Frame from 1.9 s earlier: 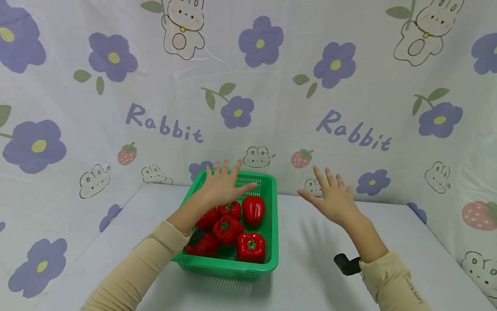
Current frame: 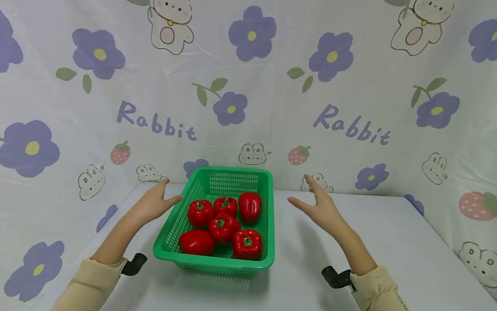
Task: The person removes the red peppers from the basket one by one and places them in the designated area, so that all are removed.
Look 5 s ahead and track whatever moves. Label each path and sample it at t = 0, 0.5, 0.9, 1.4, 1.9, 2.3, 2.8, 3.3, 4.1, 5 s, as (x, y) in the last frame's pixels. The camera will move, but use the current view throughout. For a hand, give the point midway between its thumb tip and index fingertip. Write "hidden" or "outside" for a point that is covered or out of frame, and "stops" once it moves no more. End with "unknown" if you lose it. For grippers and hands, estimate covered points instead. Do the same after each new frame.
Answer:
left hand: (186, 185) (183, 197) (187, 204) stops
right hand: (298, 183) (294, 184) (286, 185) (277, 186) (263, 190) (255, 192) (244, 195) (235, 200) (227, 205) (223, 212)

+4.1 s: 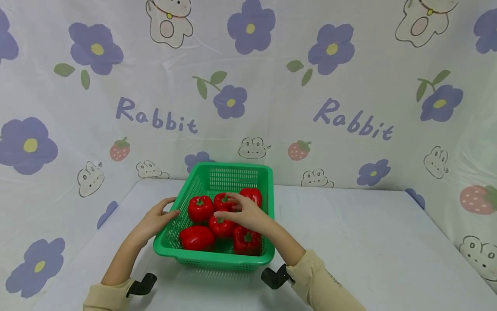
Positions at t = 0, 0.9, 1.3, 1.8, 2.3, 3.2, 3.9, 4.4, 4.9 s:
red bell pepper: (222, 225) (223, 221) (221, 220) (221, 222) (222, 218) (231, 206) (254, 190) (272, 187) (288, 189)
right hand: (228, 199) (224, 206) (224, 210) (224, 211) (224, 207) (232, 195) (253, 181) (270, 178) (287, 180)

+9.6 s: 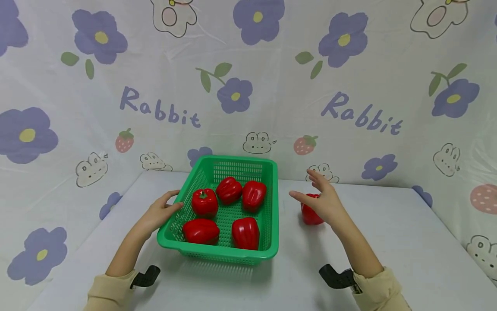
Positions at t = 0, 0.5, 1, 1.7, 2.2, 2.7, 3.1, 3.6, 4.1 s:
right hand: (300, 178) (289, 177) (275, 181) (254, 193) (246, 209) (244, 219) (241, 221) (237, 229) (235, 236)

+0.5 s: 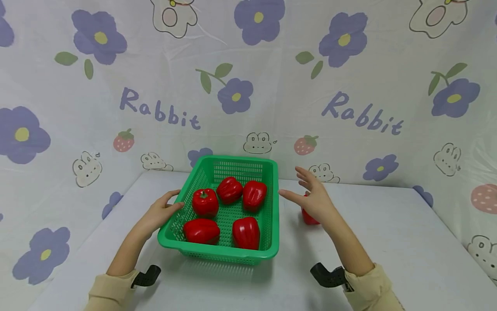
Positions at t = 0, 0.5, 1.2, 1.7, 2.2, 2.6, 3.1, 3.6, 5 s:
red bell pepper: (246, 234) (246, 234) (246, 234) (246, 234) (246, 234) (244, 236) (240, 236) (237, 237) (239, 218)
right hand: (289, 177) (275, 181) (255, 193) (247, 209) (244, 219) (242, 221) (237, 228) (235, 236) (240, 206)

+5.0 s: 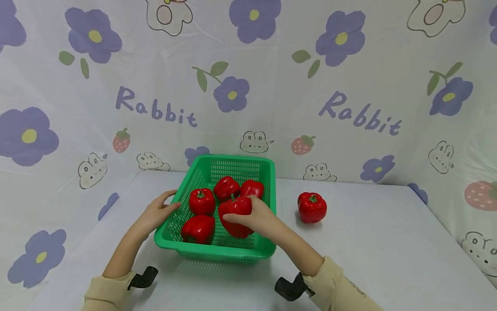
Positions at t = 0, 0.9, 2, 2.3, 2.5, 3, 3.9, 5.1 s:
red bell pepper: (237, 216) (273, 197) (327, 184) (341, 186) (346, 190) (348, 198) (346, 207) (346, 209)
right hand: (238, 204) (273, 186) (325, 174) (339, 177) (344, 179) (345, 187) (343, 198) (344, 204)

